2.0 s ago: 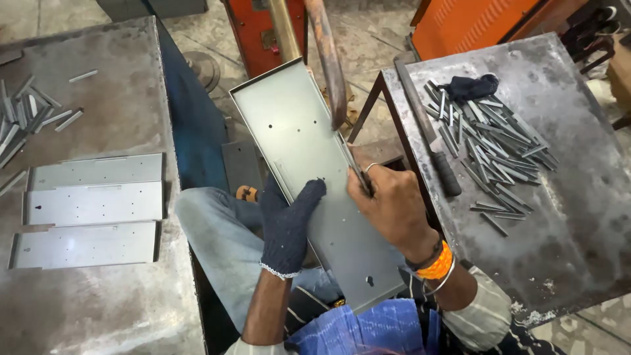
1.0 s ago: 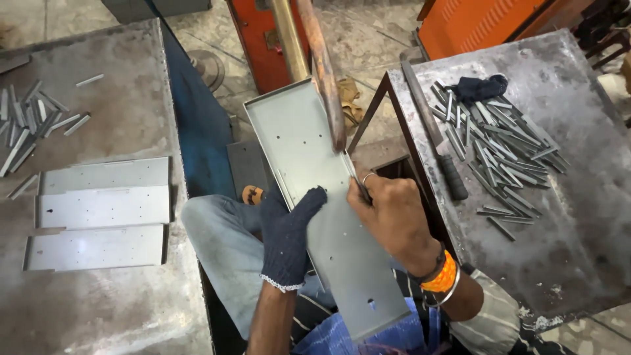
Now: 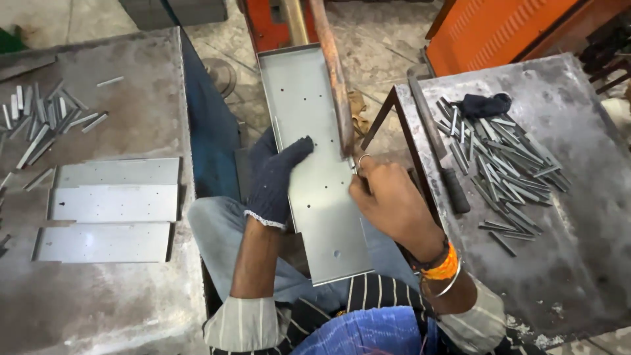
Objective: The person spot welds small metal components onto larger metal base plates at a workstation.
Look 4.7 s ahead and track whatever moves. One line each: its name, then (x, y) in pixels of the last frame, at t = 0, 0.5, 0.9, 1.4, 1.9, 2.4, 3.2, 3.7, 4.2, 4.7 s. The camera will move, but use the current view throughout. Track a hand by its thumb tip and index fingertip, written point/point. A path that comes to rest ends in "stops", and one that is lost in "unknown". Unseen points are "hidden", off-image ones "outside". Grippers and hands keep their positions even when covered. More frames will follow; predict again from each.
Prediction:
grey metal base plate: (315, 166) (312, 179) (288, 196) (191, 294) outside outside outside hidden hidden hidden
grey metal base plate: (103, 243) (103, 243) (103, 243) (103, 243) (103, 243) (129, 246) (141, 248) (286, 219) (328, 227) (323, 219)
flat metal spacer bar: (361, 176) (369, 183) (358, 169) (279, 244) (215, 306) (234, 276) (256, 220) (382, 193) (473, 161) (481, 170)
small narrow metal channel: (351, 161) (352, 159) (340, 150) hidden hidden hidden hidden hidden hidden hidden
left hand: (308, 142)/(307, 128) (310, 157)/(310, 143) (301, 167)/(299, 153) (195, 278)/(187, 270) outside (208, 243)/(183, 240) (162, 247)/(126, 234) (264, 193)/(271, 185) (316, 196)/(316, 190) (308, 195)/(310, 190)
right hand: (353, 180)/(362, 178) (350, 180)/(368, 183) (338, 166)/(366, 177) (252, 276)/(271, 270) (220, 307)/(227, 303) (241, 275)/(245, 274) (265, 224)/(263, 225) (376, 204)/(376, 194) (465, 159)/(474, 162) (479, 172)/(485, 170)

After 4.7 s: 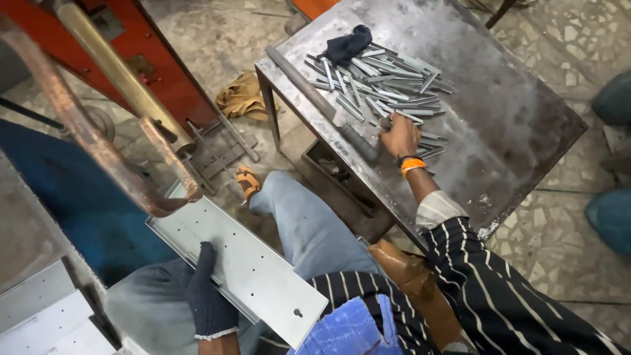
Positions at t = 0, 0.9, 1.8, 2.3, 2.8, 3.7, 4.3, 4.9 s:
grey metal base plate: (239, 262) (238, 271) (241, 272) (218, 262) (198, 277) (134, 315) (145, 322) (137, 298)
flat metal spacer bar: (385, 124) hidden hidden (282, 210) (234, 237) (232, 238) (231, 230) (234, 225)
small narrow metal channel: hidden hidden hidden (257, 209) (219, 235) (202, 217) (207, 216) (202, 206)
left hand: (208, 248)/(212, 239) (209, 247)/(210, 234) (212, 247)/(213, 233) (214, 249)/(219, 240) (218, 249)/(218, 240) (193, 267)/(178, 245) (186, 259)/(177, 242) (161, 237)/(152, 217)
right hand: (383, 127)/(388, 122) (389, 147)/(391, 136) (384, 144)/(388, 143) (268, 216)/(277, 207) (224, 237)/(229, 229) (210, 236)/(212, 213) (209, 233)/(236, 232) (211, 221)/(234, 211)

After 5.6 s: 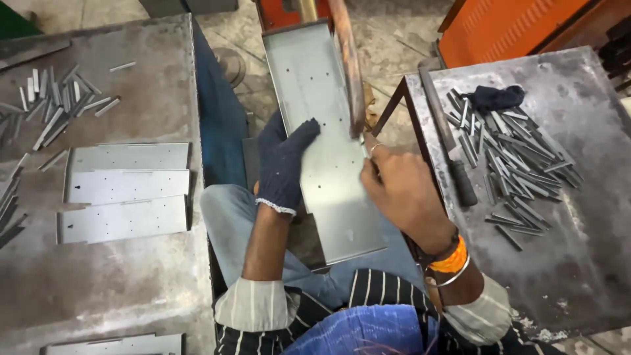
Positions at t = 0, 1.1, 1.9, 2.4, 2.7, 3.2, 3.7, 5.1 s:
grey metal base plate: (323, 144) outside outside stops
grey metal base plate: (122, 220) (122, 220) (154, 222) (164, 233) (165, 237) (169, 259) (137, 237) (346, 194)
flat metal spacer bar: (373, 166) (215, 298) (233, 261) (245, 247) (247, 245) (248, 234) (254, 212) (472, 141)
left hand: (313, 128)/(309, 114) outside (221, 221)/(196, 203) (190, 258)/(179, 211) (205, 257)/(172, 229) (210, 264)/(174, 231) (140, 219)/(124, 213) (326, 174)/(318, 167)
right hand: (362, 168)/(363, 146) (222, 299)/(232, 296) (242, 263)/(246, 264) (253, 247)/(257, 250) (255, 246)/(258, 247) (258, 235)/(258, 236) (261, 217)/(258, 210) (465, 147)/(478, 147)

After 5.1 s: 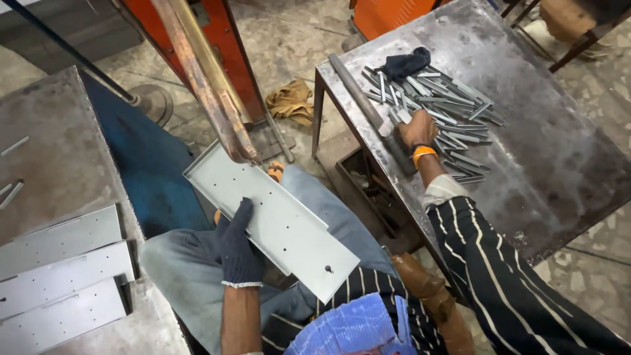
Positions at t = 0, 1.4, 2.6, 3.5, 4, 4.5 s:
grey metal base plate: (271, 221) (211, 260) (193, 261) (192, 271) (172, 229) (198, 258)
flat metal spacer bar: (402, 118) (263, 236) (283, 208) (278, 206) (281, 207) (291, 225)
small narrow metal channel: hidden (245, 234) (262, 185) (256, 181) (260, 181) (269, 201)
left hand: (247, 206)/(241, 198) (247, 237)/(249, 229) (235, 227)/(227, 207) (228, 223)/(221, 204) (203, 180)/(199, 159) (223, 212)/(214, 188)
right hand: (397, 126)/(410, 122) (253, 237)/(258, 233) (269, 204)/(292, 210) (264, 205)/(288, 213) (268, 207)/(274, 195) (281, 224)/(298, 222)

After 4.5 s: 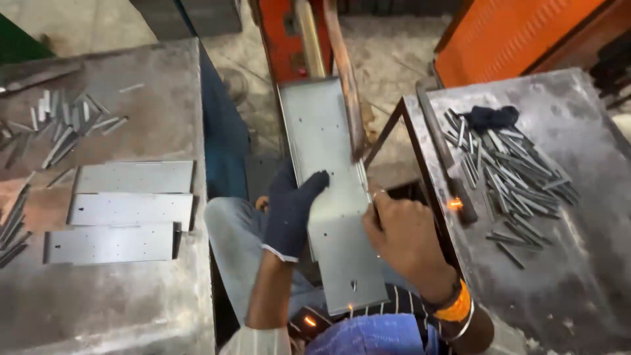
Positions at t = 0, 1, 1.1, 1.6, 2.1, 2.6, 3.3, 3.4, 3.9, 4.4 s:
grey metal base plate: (332, 195) outside outside outside outside outside outside outside hidden hidden
grey metal base plate: (109, 244) (109, 244) (109, 244) (102, 234) (149, 247) (155, 277) (181, 222) (205, 224) (344, 229) (353, 220)
flat metal spacer bar: (375, 207) (194, 305) (197, 300) (233, 271) (249, 257) (251, 251) (277, 197) (289, 194) (467, 191) hidden
left hand: (323, 175)/(318, 154) outside outside (189, 238)/(163, 233) (186, 274)/(167, 221) (195, 296)/(165, 245) (138, 201)/(156, 201) (159, 195)/(182, 188) (328, 196)/(332, 193) (335, 197)/(337, 191)
right hand: (366, 203)/(381, 206) (204, 303)/(214, 303) (207, 299)/(216, 300) (244, 271)/(246, 272) (258, 256)/(260, 257) (261, 250)/(263, 251) (281, 208)/(281, 198) (294, 205)/(292, 193) (457, 196)/(462, 193) (472, 166)/(485, 165)

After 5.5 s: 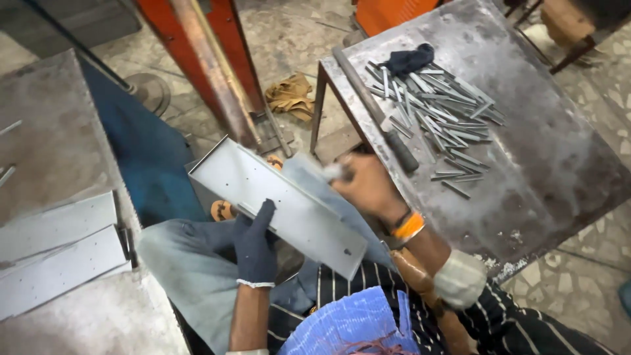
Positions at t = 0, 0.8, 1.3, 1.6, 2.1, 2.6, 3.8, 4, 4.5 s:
grey metal base plate: (279, 207) (273, 211) (261, 218) (243, 218) (249, 213) (250, 209) (228, 173) (236, 173) (223, 201)
flat metal spacer bar: (333, 173) (308, 188) (287, 201) (281, 209) (287, 200) (286, 186) (282, 172) (284, 174) (268, 188)
small narrow metal channel: hidden (253, 209) (265, 189) (258, 186) (263, 177) (266, 165) (265, 154) (269, 157) hidden
left hand: (267, 210)/(267, 201) (261, 216)/(261, 209) (254, 225)/(254, 215) (251, 224)/(232, 208) (245, 212)/(235, 200) (240, 199)/(234, 185) (210, 155)/(207, 140) (215, 154)/(206, 137) (212, 196)/(207, 177)
right hand: (331, 184)/(337, 167) (264, 219)/(259, 208) (277, 200)/(281, 176) (269, 207)/(255, 172) (274, 197)/(270, 169) (268, 186)/(287, 189) (270, 170)/(283, 168) (273, 173)/(289, 178) (253, 196)/(272, 189)

